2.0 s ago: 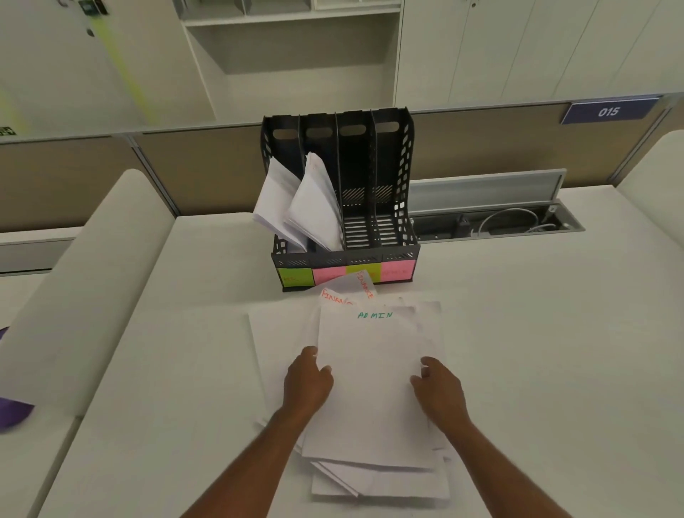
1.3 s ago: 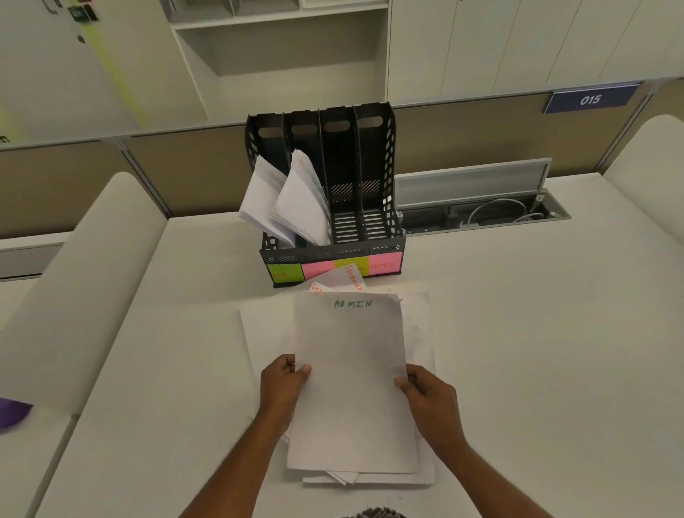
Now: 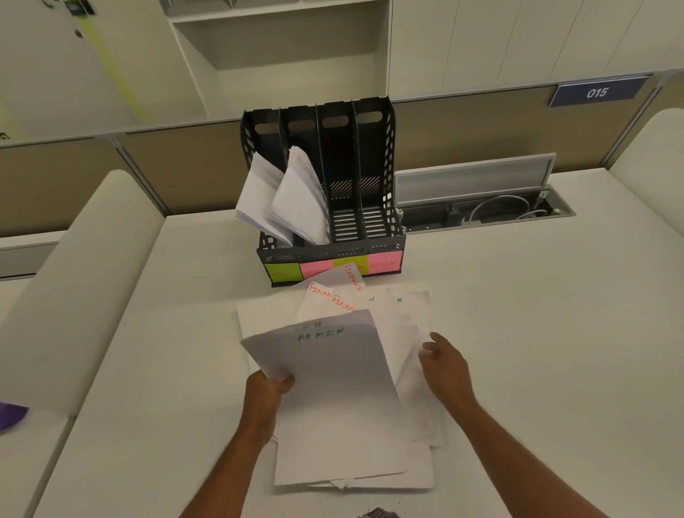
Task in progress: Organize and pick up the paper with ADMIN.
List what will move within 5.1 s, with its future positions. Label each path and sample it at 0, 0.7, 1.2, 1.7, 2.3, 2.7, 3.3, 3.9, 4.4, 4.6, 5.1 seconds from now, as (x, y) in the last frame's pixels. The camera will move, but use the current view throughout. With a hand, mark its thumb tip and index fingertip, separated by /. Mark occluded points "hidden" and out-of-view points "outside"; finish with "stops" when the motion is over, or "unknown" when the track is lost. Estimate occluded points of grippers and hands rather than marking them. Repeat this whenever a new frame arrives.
stack of white papers marked ADMIN in green: (337, 395) (329, 435) (328, 435) (330, 407) (344, 398) (347, 409) (334, 410) (376, 382) (364, 399) (363, 401) (356, 402)
left hand: (295, 381)/(290, 363) (288, 382)/(300, 369) (290, 375)/(301, 373) (295, 371)/(298, 360) (296, 361)/(287, 341) (299, 364)/(302, 353) (285, 376)/(287, 360) (304, 372)/(299, 352) (300, 364)/(295, 343) (302, 363)/(295, 339) (299, 348)/(303, 342)
right hand: (427, 355)/(426, 340) (391, 351)/(380, 341) (388, 301)/(396, 293) (396, 268)/(391, 265) (432, 227)/(436, 245) (375, 331)/(377, 345) (425, 288)/(423, 300) (422, 281)/(422, 294) (399, 345)/(399, 356) (394, 352)/(391, 355) (386, 363)/(393, 342)

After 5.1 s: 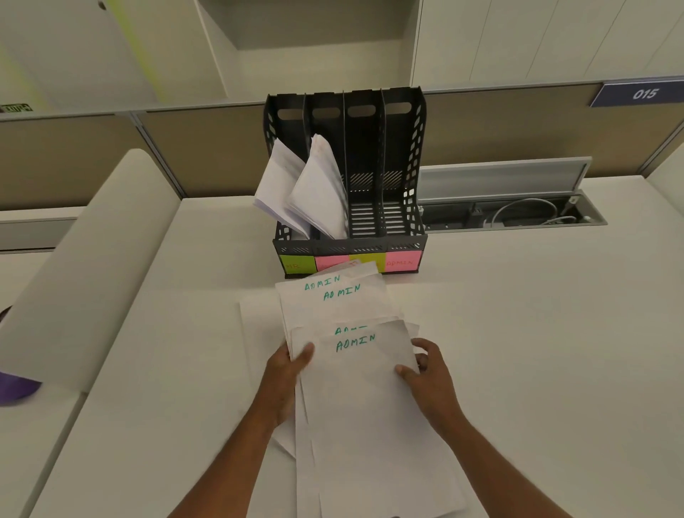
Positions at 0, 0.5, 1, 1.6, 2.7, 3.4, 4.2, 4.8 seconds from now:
stack of white papers marked ADMIN in green: (366, 404) (345, 247) (394, 294) (479, 358) (462, 377) (454, 387) (481, 374) (491, 302)
stack of white papers marked FINANCE in orange: (334, 283) (334, 283) (334, 283) (334, 372) (342, 380) (335, 388) (390, 484) (390, 484)
left hand: (311, 345)/(315, 338) (318, 288)/(309, 264) (343, 332)/(315, 303) (366, 387)/(354, 353) (329, 360)/(321, 381) (299, 342)/(277, 321) (311, 398)/(315, 380) (314, 369)/(315, 383)
right hand: (399, 366)/(407, 345) (404, 291)/(405, 288) (427, 308)/(429, 320) (510, 366)/(513, 365) (493, 370)/(493, 369) (477, 379)/(480, 378) (496, 387)/(500, 387) (543, 318)/(538, 310)

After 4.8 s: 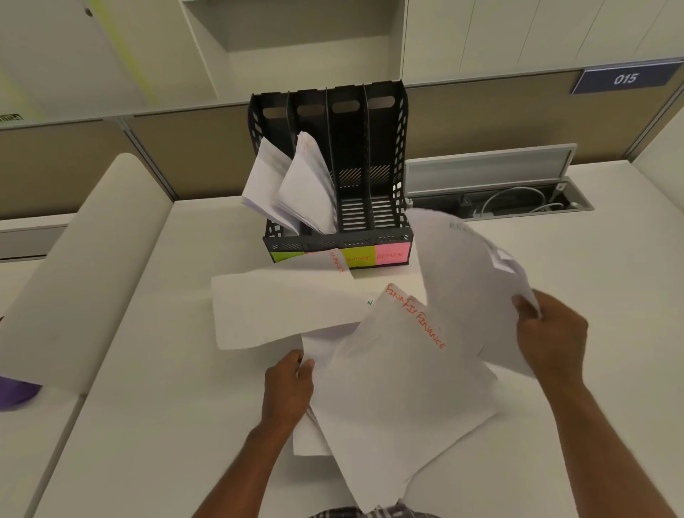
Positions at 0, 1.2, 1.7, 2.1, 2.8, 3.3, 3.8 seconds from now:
stack of white papers marked ADMIN in green: (476, 288) (390, 369) (338, 340) (368, 357) (367, 318) (375, 315) (372, 309)
left hand: (306, 361)/(308, 374) (213, 349)/(225, 342) (266, 323)/(274, 319) (325, 344)/(313, 335) (346, 340)/(329, 309) (351, 339)/(332, 310) (341, 318)/(327, 290)
right hand: (526, 301)/(521, 294) (423, 365)/(425, 360) (409, 349)/(413, 341) (407, 346)/(402, 343) (392, 326)/(397, 314) (400, 315)/(406, 295) (400, 311)/(397, 302)

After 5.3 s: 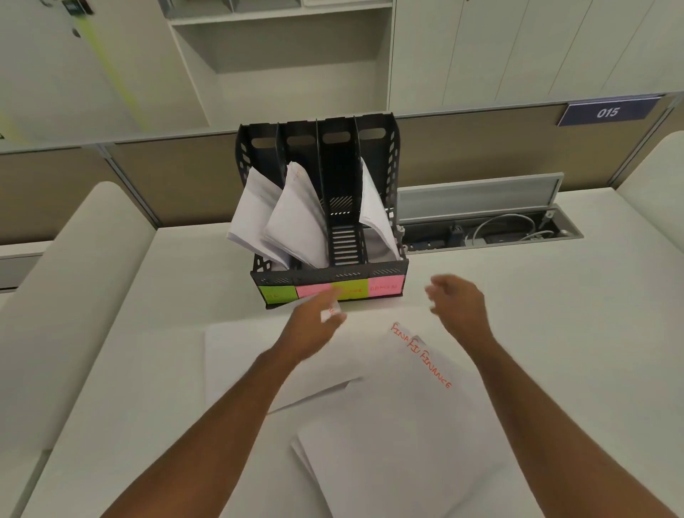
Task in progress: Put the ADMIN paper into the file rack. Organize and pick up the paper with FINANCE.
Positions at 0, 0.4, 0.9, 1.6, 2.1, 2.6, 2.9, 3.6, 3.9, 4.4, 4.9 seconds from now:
stack of white papers marked FINANCE in orange: (401, 433) (384, 437) (361, 441) (376, 448) (373, 451) (369, 428) (364, 424) (363, 424) (364, 423) (369, 426) (362, 438)
left hand: (341, 324)/(335, 297) (312, 401)/(313, 364) (370, 431)/(365, 402) (306, 375)/(294, 369) (308, 373)/(315, 378) (315, 367)/(306, 348) (312, 358)/(319, 358) (302, 350)/(308, 348) (304, 353)/(312, 348) (301, 351)/(307, 348) (298, 354)/(308, 352)
right hand: (437, 299)/(437, 293) (455, 416)/(484, 396) (428, 373)/(430, 365) (426, 406)/(425, 415) (439, 397)/(422, 389) (421, 376)/(418, 377) (434, 378)/(420, 365) (437, 379)/(415, 366) (417, 371)/(414, 364) (422, 393)/(421, 377) (416, 418)/(420, 407)

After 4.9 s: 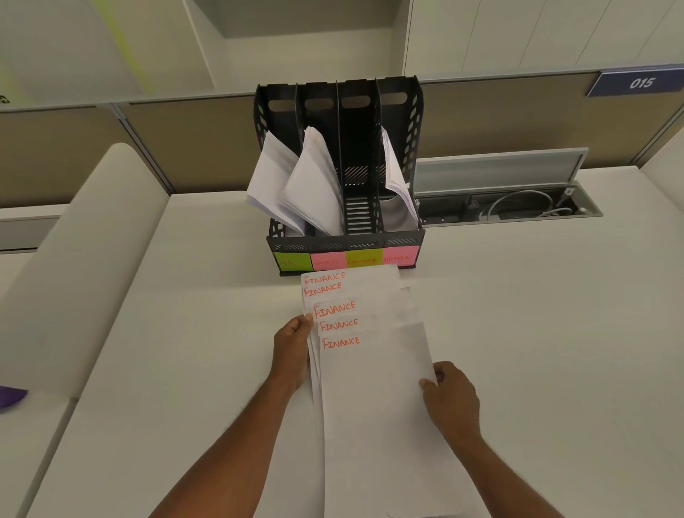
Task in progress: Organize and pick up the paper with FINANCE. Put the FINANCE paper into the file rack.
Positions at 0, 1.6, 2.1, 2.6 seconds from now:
stack of white papers marked FINANCE in orange: (376, 395) (360, 328) (352, 244) (349, 146)
left hand: (312, 318)/(322, 317) (332, 341)/(316, 311) (331, 218)/(325, 206) (349, 147)/(357, 151)
right hand: (426, 382)/(430, 373) (386, 335)/(392, 320) (387, 309)/(373, 291) (366, 205)/(365, 199)

